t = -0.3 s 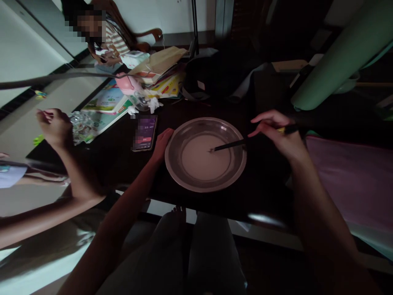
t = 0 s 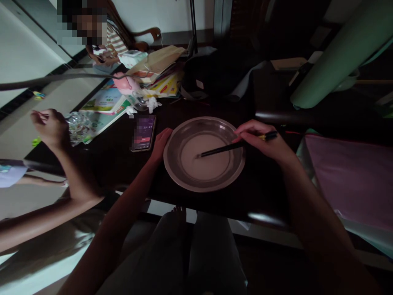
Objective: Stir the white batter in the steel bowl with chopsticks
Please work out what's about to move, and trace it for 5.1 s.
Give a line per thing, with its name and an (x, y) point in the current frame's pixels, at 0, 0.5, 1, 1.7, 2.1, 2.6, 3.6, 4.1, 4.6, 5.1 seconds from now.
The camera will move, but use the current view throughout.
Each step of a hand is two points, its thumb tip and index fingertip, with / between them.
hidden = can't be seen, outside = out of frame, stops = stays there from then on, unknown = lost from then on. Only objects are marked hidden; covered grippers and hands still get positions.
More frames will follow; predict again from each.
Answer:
pair of black chopsticks: (238, 145) (250, 139) (258, 141) (244, 141) (242, 143) (254, 137) (249, 146) (242, 144) (250, 138) (262, 139)
right hand: (244, 133)/(240, 132) (251, 126)/(247, 128) (254, 125)/(250, 126) (248, 128)/(244, 130) (246, 130)/(243, 132) (252, 125)/(249, 127) (252, 130)/(246, 131) (248, 130)/(244, 131) (253, 128)/(248, 128) (259, 126)/(253, 125)

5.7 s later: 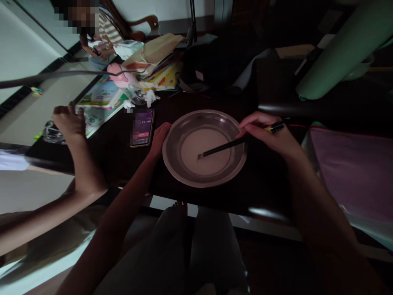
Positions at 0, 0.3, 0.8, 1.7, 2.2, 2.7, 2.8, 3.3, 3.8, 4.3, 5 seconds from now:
pair of black chopsticks: (242, 141) (258, 138) (243, 139) (251, 133) (263, 133) (251, 139) (243, 137) (253, 132) (262, 134) (250, 139) (264, 134)
right hand: (249, 124)/(244, 126) (256, 118)/(251, 119) (250, 124)/(245, 125) (254, 120)/(249, 122) (259, 117)/(255, 117) (252, 122)/(248, 123) (248, 123)/(245, 126) (254, 119)/(250, 120) (259, 119)/(252, 118) (253, 123)/(247, 124) (258, 117)/(252, 118)

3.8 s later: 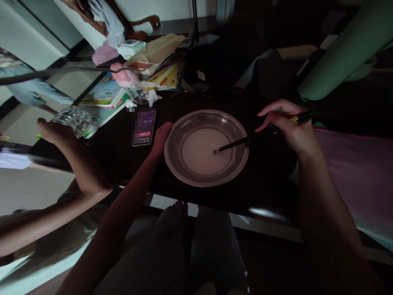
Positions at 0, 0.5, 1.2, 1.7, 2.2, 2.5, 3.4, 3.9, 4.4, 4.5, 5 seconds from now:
pair of black chopsticks: (263, 134) (252, 138) (265, 134) (249, 139) (245, 134) (242, 138) (248, 134) (260, 133) (246, 140) (244, 134) (262, 132)
right hand: (261, 118)/(254, 118) (255, 122)/(249, 123) (260, 116)/(253, 117) (252, 122)/(246, 124) (250, 122)/(246, 124) (249, 123)/(244, 125) (249, 123)/(246, 123) (256, 119)/(251, 119) (250, 123)/(245, 124) (250, 123)/(245, 124) (259, 117)/(254, 119)

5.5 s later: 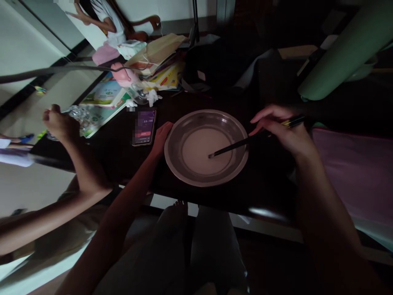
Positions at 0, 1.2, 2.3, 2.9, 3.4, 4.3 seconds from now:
pair of black chopsticks: (257, 137) (251, 139) (261, 137) (243, 134) (257, 132) (256, 138)

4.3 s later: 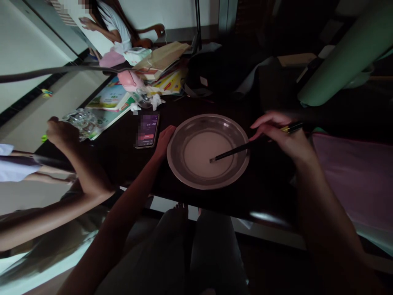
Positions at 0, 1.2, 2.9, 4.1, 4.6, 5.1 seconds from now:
pair of black chopsticks: (257, 142) (260, 141) (249, 142) (240, 145) (250, 136) (263, 136)

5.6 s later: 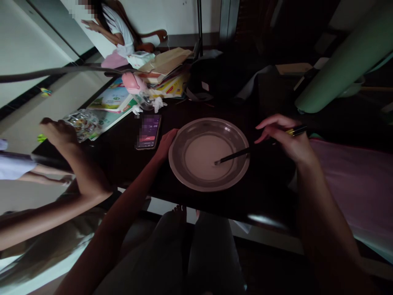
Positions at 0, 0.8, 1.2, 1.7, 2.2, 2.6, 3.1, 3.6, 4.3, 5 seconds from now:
pair of black chopsticks: (261, 145) (252, 147) (255, 148) (242, 146) (250, 140) (251, 139) (262, 142) (262, 145) (260, 139) (243, 147)
right hand: (258, 128)/(253, 129) (255, 131)/(250, 133) (255, 131)/(250, 133) (250, 133)/(246, 135) (253, 131)/(249, 131) (255, 129)/(251, 130) (258, 128)/(253, 129) (260, 128)/(255, 129) (259, 127)/(254, 126) (247, 135)/(244, 136)

